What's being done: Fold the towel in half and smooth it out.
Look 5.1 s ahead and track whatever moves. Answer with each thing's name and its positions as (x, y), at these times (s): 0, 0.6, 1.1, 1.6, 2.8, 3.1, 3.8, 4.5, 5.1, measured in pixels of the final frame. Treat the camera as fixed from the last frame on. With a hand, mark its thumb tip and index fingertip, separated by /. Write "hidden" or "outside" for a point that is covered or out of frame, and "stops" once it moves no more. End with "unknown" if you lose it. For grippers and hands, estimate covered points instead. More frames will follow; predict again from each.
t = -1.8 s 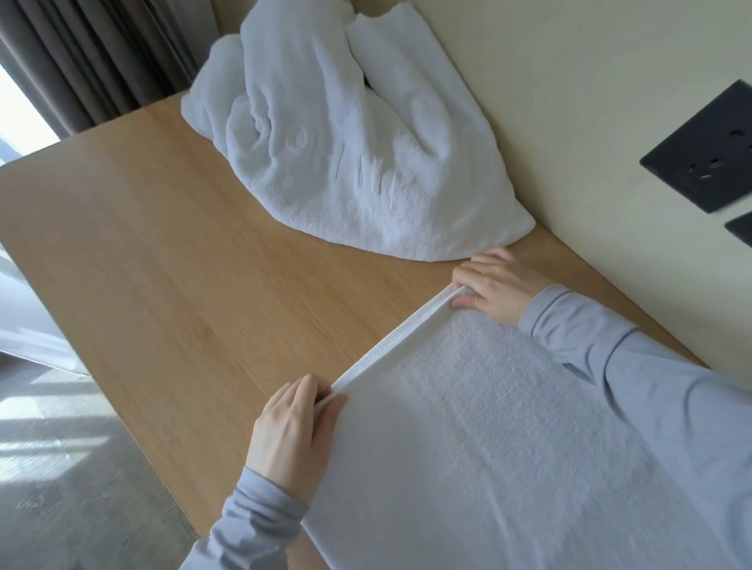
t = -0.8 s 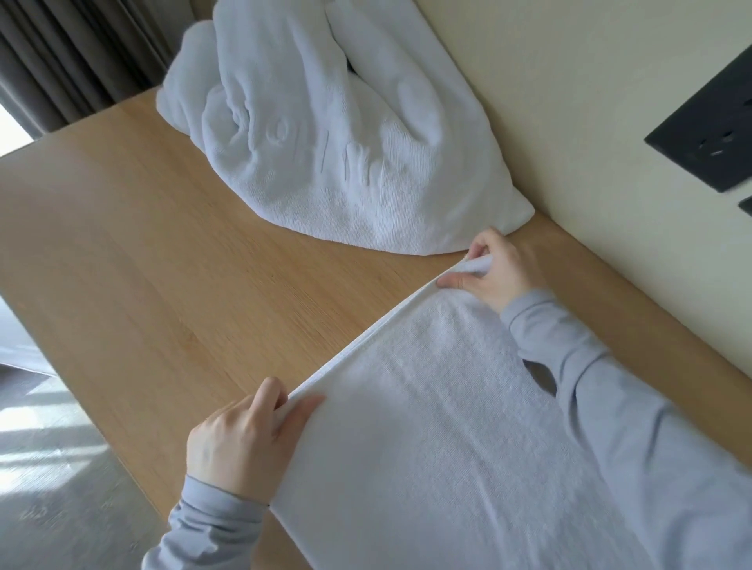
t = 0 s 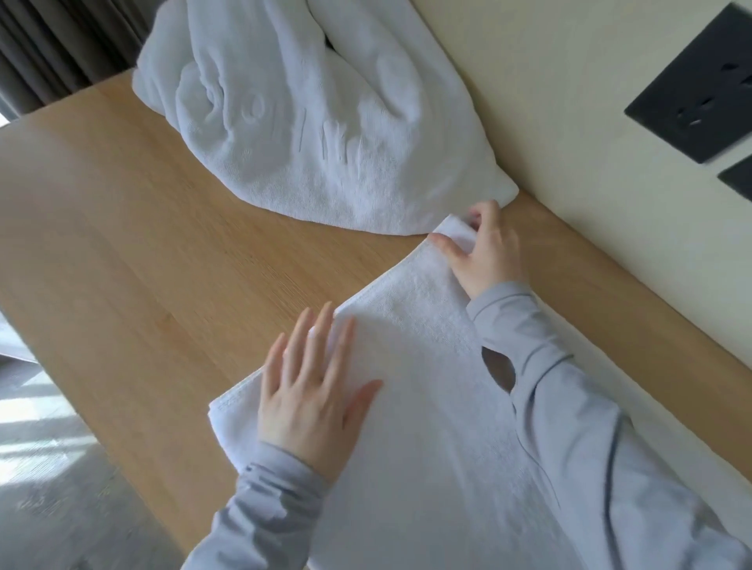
white bath towel: (482, 470) (504, 491) (509, 496) (551, 527) outside outside outside outside outside
left hand: (369, 374)/(341, 325) (374, 382)/(354, 329) (367, 377)/(353, 327) (368, 432)/(337, 371) (526, 527)/(503, 452) (522, 525)/(506, 452) outside outside outside
right hand: (431, 231)/(470, 217) (470, 229)/(475, 208) (448, 313)/(447, 270) (394, 513)/(384, 450) outside outside outside outside outside

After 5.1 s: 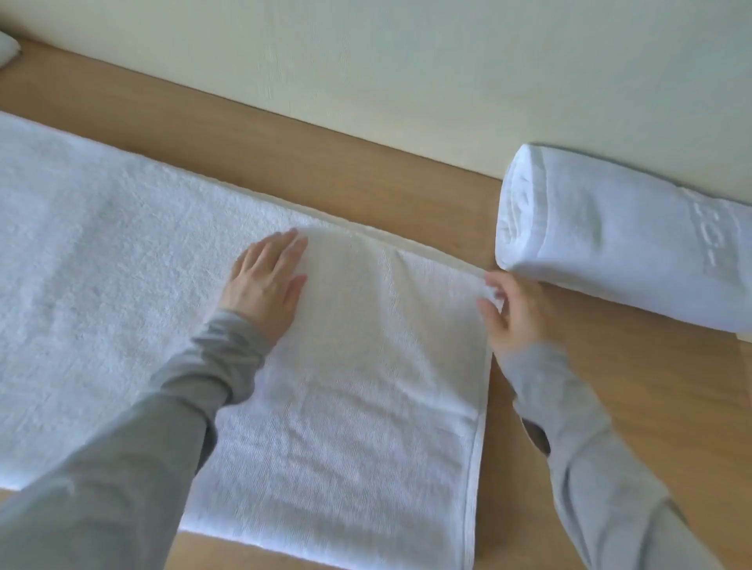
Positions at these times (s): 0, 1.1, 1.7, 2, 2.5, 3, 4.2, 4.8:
white bath towel: (206, 358) (209, 324) (189, 332) (183, 331) (152, 332) (169, 327) (277, 343) (291, 351)
left hand: (299, 274)/(298, 240) (264, 214)/(249, 181) (226, 344)/(197, 297) (224, 342)/(194, 296) (227, 343)/(197, 298) (238, 339)/(212, 287) (418, 270)/(430, 233) (418, 270)/(430, 234)
right hand: (481, 298)/(483, 278) (424, 281)/(416, 249) (409, 311)/(435, 274) (377, 302)/(378, 263) (276, 402)/(282, 350) (442, 498)/(462, 470) (460, 525)/(467, 523) (458, 517)/(485, 496)

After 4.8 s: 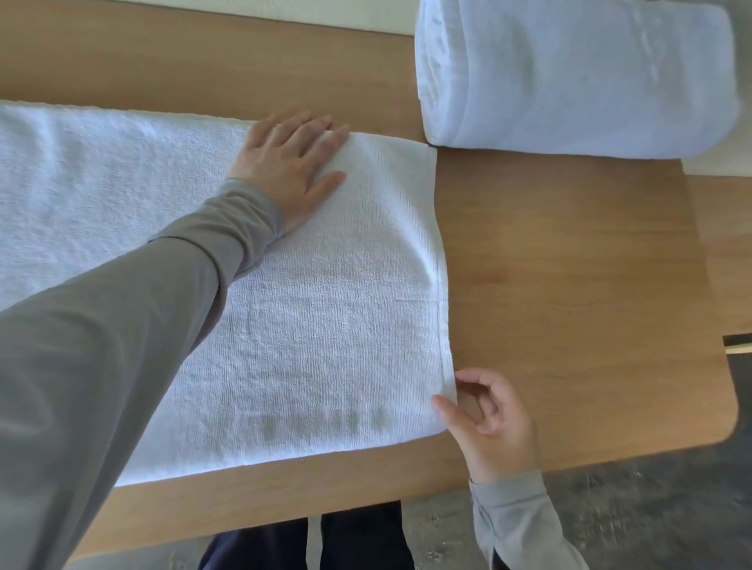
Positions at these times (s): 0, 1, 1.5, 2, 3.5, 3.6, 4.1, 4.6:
white bath towel: (211, 294) (199, 295) (153, 302) (59, 312) (36, 334) (58, 330) (51, 324) (42, 329)
left hand: (339, 169)/(343, 122) (338, 166)/(341, 118) (71, 263)/(9, 229) (54, 431)/(68, 460) (243, 322)/(236, 265) (228, 318)/(219, 266) (233, 313)/(205, 262) (257, 331)/(207, 261)
right hand: (429, 405)/(451, 379) (443, 427)/(439, 406) (434, 417)/(443, 403) (427, 394)/(440, 390) (331, 353)/(353, 320) (224, 347)/(237, 308) (243, 292)/(247, 243) (315, 217)/(325, 163)

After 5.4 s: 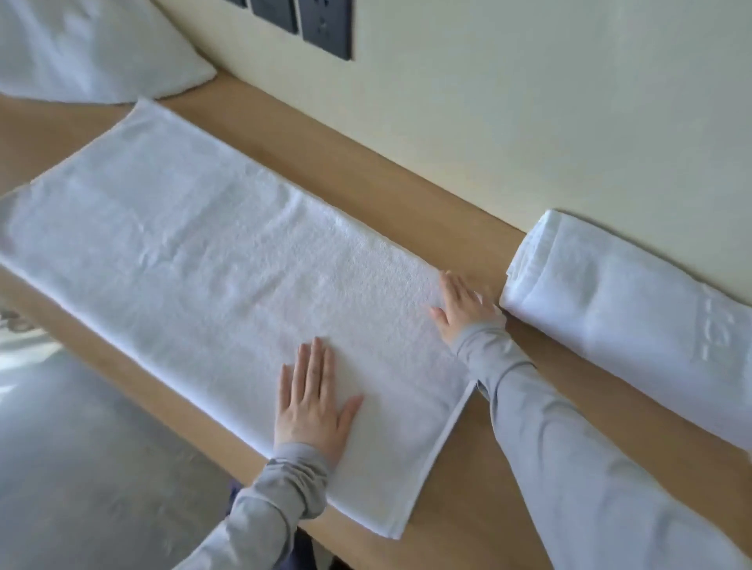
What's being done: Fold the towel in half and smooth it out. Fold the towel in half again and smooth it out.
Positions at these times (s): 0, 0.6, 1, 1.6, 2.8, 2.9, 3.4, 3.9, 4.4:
white bath towel: (259, 294) (276, 315) (273, 306) (225, 298) (127, 200) (110, 187) (122, 187) (116, 184) (120, 195)
left hand: (358, 388)/(324, 350) (373, 482)/(350, 490) (390, 487)/(332, 452) (278, 469)/(278, 446) outside outside outside/(17, 184) (26, 197)/outside (2, 205)/outside
right hand: (434, 301)/(443, 269) (447, 303)/(469, 283) (454, 309)/(467, 264) (416, 199)/(419, 194) (159, 101)/(167, 92) (148, 103)/(142, 90) (153, 129)/(143, 113) (142, 96)/(140, 91) (151, 96)/(153, 98)

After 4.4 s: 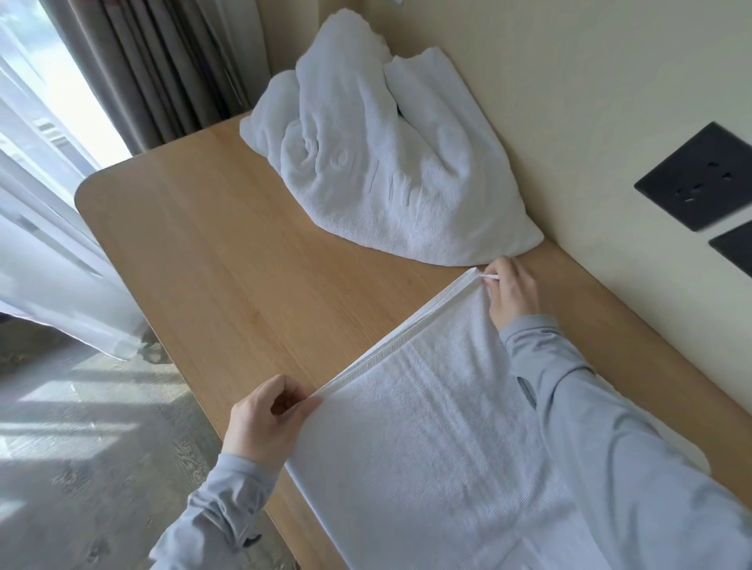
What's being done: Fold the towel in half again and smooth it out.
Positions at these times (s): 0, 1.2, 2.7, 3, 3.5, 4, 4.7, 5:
white bath towel: (470, 447) (485, 446) (464, 446) (465, 449) (470, 452) (474, 463) (474, 470) (469, 468)
left hand: (312, 404)/(307, 410) (340, 392)/(330, 397) (300, 405)/(296, 412) (298, 402)/(294, 410) (399, 463)/(357, 408) (466, 508)/(403, 452) (380, 510)/(324, 495) (360, 487)/(349, 512)
right hand: (489, 277)/(492, 280) (490, 281)/(493, 272) (427, 313)/(442, 302) (472, 283)/(481, 271) (456, 379)/(448, 330) (465, 493)/(444, 435) (567, 358)/(574, 349) (542, 359)/(564, 350)

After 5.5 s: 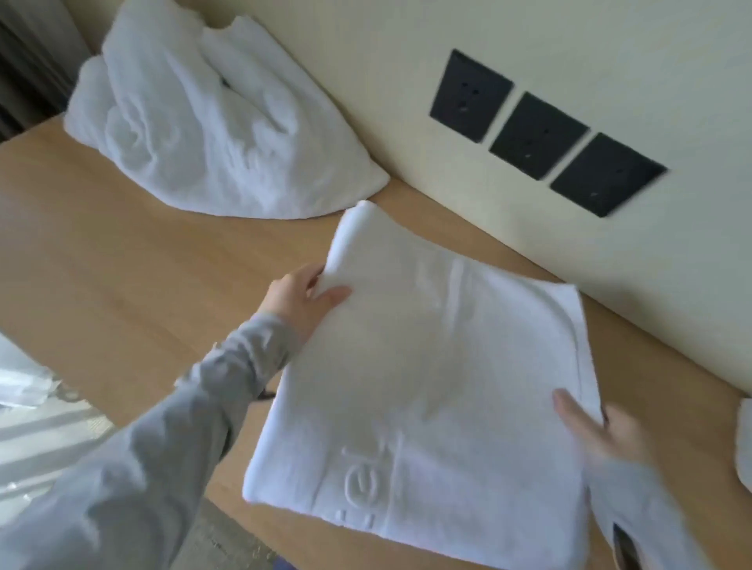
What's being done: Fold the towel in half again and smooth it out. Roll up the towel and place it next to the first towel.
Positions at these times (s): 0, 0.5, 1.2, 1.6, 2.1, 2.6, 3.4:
white bath towel: (435, 394) (453, 400) (457, 410) (442, 409) (485, 349) (463, 345) (456, 341)
left hand: (352, 286)/(338, 285) (421, 423)/(404, 360) (327, 502)/(344, 405) (272, 471)/(323, 423) (425, 225)/(405, 238) (417, 221)/(397, 247) (479, 295)/(486, 252)
right hand: (550, 392)/(559, 418) (449, 429)/(459, 392) outside/(489, 496) outside/(507, 538) (603, 364)/(599, 369) (583, 343)/(596, 369) (600, 334)/(620, 345)

